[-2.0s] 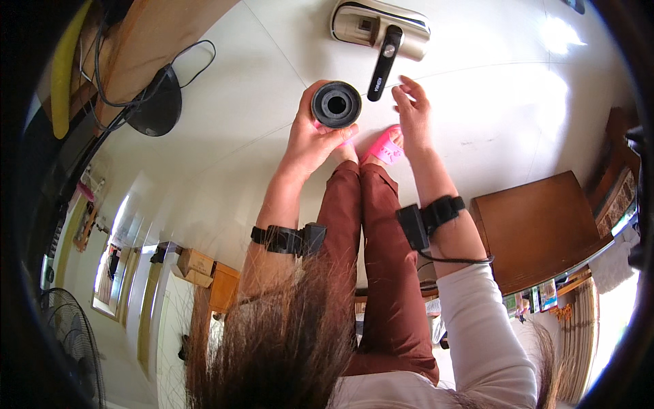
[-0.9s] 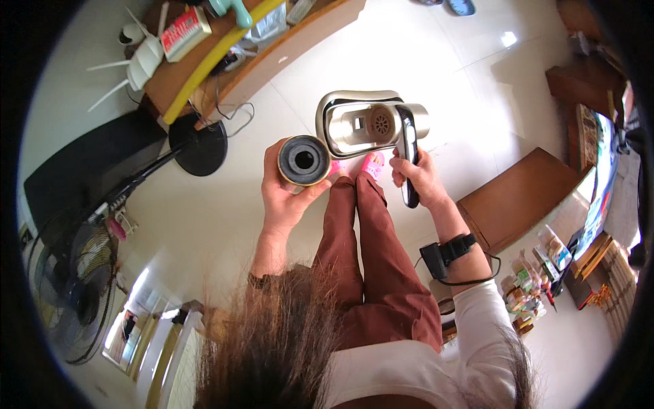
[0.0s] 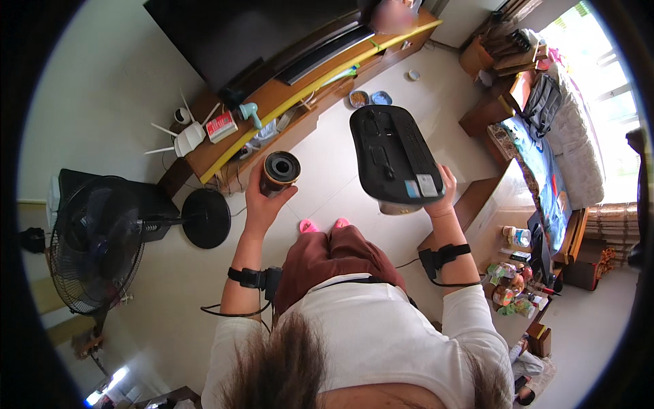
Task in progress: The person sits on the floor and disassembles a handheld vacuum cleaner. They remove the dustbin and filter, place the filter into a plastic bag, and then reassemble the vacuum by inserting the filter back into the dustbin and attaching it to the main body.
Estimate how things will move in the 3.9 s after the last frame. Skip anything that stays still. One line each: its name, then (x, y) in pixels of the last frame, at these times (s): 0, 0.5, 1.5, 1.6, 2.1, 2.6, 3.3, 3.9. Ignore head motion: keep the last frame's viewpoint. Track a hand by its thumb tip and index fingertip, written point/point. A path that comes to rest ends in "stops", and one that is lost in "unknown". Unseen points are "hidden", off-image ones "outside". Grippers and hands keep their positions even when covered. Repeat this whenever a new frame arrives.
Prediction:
gold handheld vacuum with black handle: (396, 156) (376, 123) (363, 127) (359, 128) (358, 126) (347, 127) (360, 125) (490, 233)
dark cylindrical dustbin with gold rim: (280, 172) (269, 169) (273, 133) (270, 136) (313, 147) (316, 146) (326, 140) (460, 221)
left hand: (294, 188)/(271, 157) (286, 190)/(255, 150) (257, 134)/(275, 124) (251, 133)/(273, 127) (308, 172)/(300, 129) (312, 173)/(307, 131) (321, 167)/(324, 124) (440, 230)/(473, 216)
right hand: (419, 176)/(422, 178) (388, 167)/(393, 166) (380, 176)/(385, 173) (377, 178)/(382, 175) (370, 177)/(374, 174) (362, 177)/(369, 175) (368, 176)/(375, 174) (451, 264)/(455, 268)

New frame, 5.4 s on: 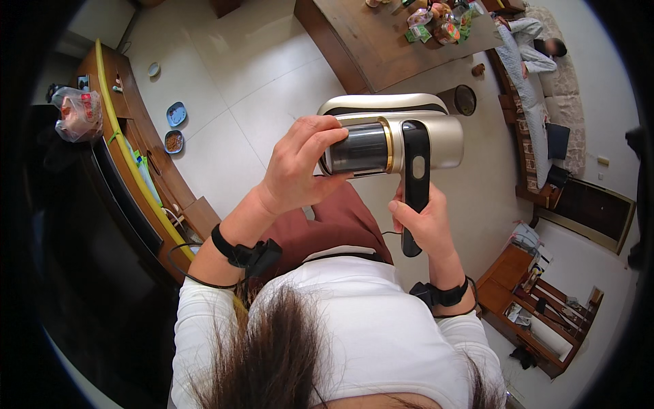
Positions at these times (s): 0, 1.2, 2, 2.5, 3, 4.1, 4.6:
gold handheld vacuum with black handle: (400, 141) (417, 148) (415, 142) (416, 142) (416, 140) (420, 148) (422, 142)
dark cylindrical dustbin with gold rim: (358, 148) (380, 152) (377, 147) (379, 146) (379, 146) (384, 152) (388, 144)
left hand: (343, 169)/(346, 134) (363, 172)/(370, 138) (359, 169)/(371, 125) (358, 169)/(377, 130) (359, 170)/(378, 135) (369, 176)/(381, 132) (370, 166)/(387, 126)
right hand: (392, 204)/(401, 199) (409, 206)/(415, 200) (408, 199)/(414, 193) (407, 201)/(414, 194) (406, 203)/(415, 197) (410, 207)/(418, 202) (411, 202)/(418, 195)

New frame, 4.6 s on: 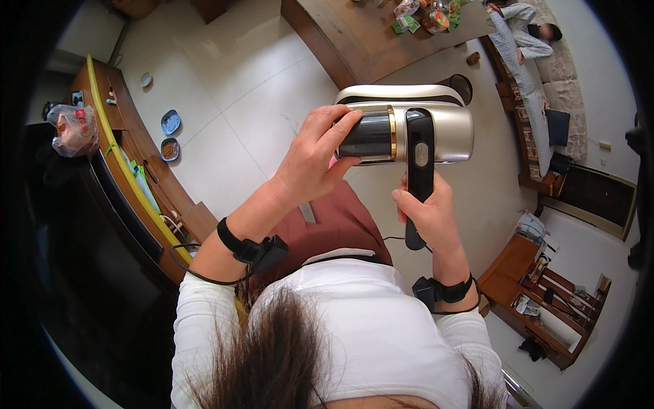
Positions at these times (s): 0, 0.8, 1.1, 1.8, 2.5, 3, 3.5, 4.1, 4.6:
gold handheld vacuum with black handle: (403, 130) (389, 123) (391, 139) (467, 273) (467, 343) (457, 360) (462, 376) (459, 387) (464, 389)
dark cylindrical dustbin with gold rim: (366, 134) (356, 129) (360, 143) (453, 271) (460, 333) (461, 351) (467, 370) (464, 383) (468, 385)
left hand: (350, 159)/(361, 115) (348, 155)/(355, 106) (352, 165)/(361, 120) (445, 281)/(474, 262) (472, 344)/(480, 349) (468, 360)/(467, 363) (471, 368)/(471, 369) (460, 378)/(468, 379) (461, 379)/(466, 383)
right hand: (396, 194)/(403, 185) (383, 186)/(393, 178) (379, 199)/(390, 191) (436, 297)/(441, 290) (453, 343)/(452, 344) (451, 361)/(448, 363) (459, 374)/(456, 374) (460, 385)/(457, 385) (463, 388)/(462, 388)

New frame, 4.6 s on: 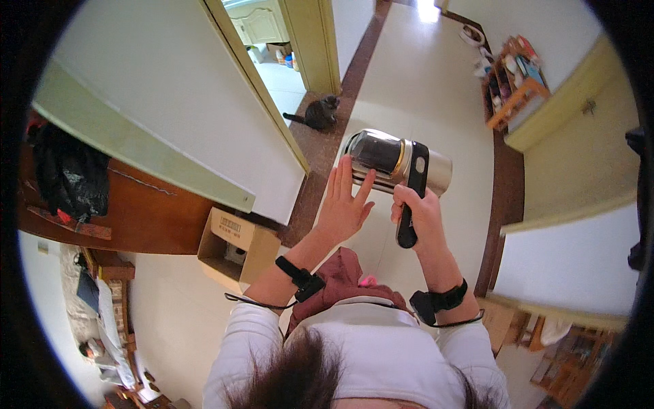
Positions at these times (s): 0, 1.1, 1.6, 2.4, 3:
gold handheld vacuum with black handle: (406, 163) (381, 36) (413, 53) outside outside
dark cylindrical dustbin with gold rim: (377, 152) (375, 48) (423, 71) hidden hidden
left hand: (369, 202)/(372, 168) (397, 69)/(389, 55) (445, 133)/(443, 133) outside outside
right hand: (399, 188)/(400, 191) (399, 40)/(397, 45) (431, 54)/(427, 57) (448, 10)/(440, 9) outside

